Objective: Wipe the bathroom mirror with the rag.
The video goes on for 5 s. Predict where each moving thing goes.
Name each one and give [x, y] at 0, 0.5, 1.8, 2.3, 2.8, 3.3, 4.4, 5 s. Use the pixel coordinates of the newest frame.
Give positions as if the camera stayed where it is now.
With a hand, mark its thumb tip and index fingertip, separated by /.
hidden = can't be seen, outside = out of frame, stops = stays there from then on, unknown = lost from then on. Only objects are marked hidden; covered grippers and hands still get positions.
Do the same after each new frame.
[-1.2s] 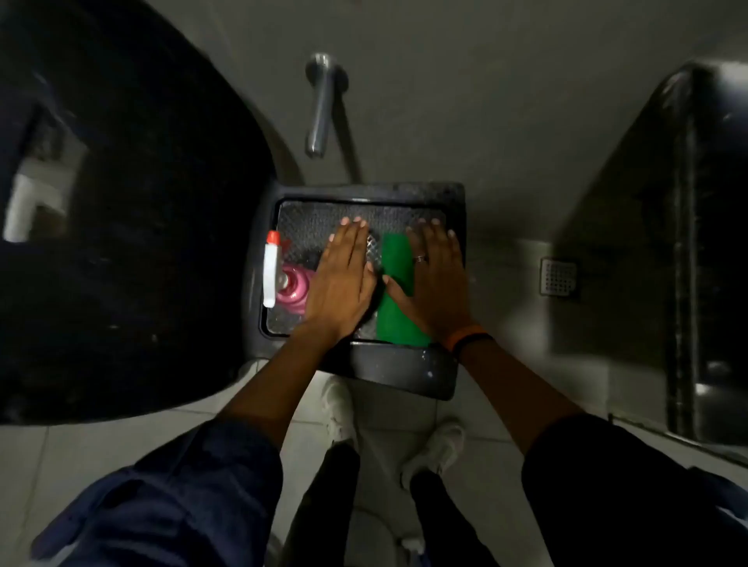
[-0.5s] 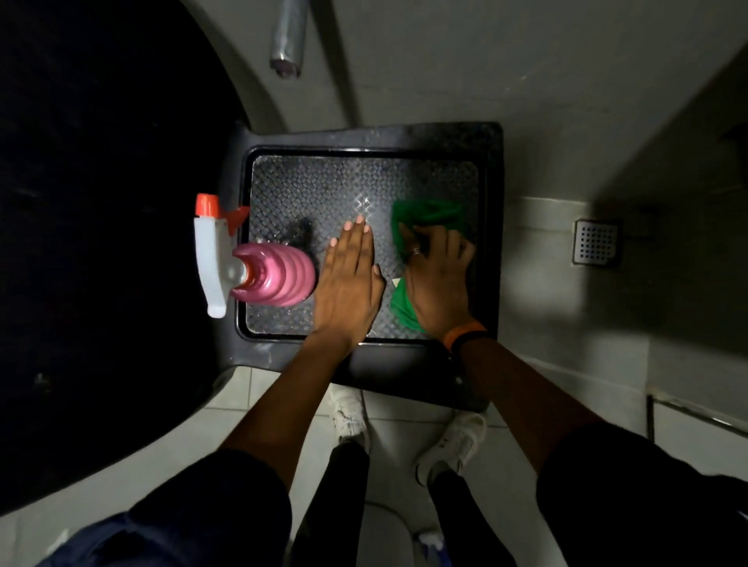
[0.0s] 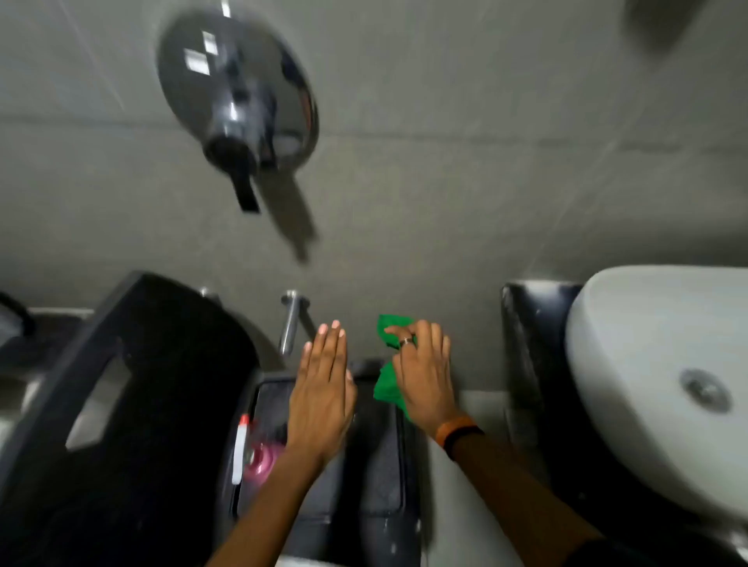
green rag: [396, 360] hidden hidden hidden hidden hidden outside outside

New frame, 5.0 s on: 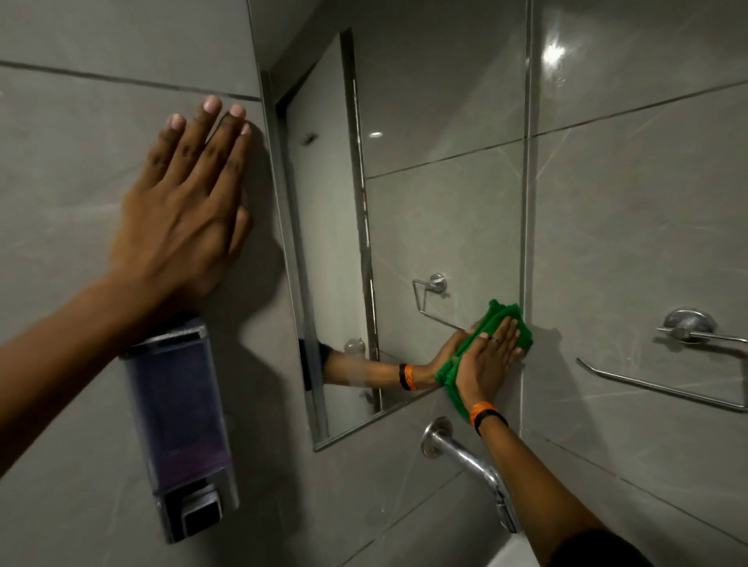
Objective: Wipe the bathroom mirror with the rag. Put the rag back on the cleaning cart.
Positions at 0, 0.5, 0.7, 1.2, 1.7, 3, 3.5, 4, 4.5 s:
green rag: [484, 354] [398, 378] [379, 383] [351, 349] [325, 201] outside outside outside outside
left hand: [247, 199]/[238, 114] [244, 196]/[234, 115] [240, 191]/[227, 108] [236, 199]/[221, 116] [212, 159]/[190, 73] outside outside outside outside
right hand: [489, 337]/[511, 324] [389, 372]/[414, 337] [369, 380]/[395, 343] [341, 334]/[376, 305] [306, 156]/[352, 126] outside outside outside outside

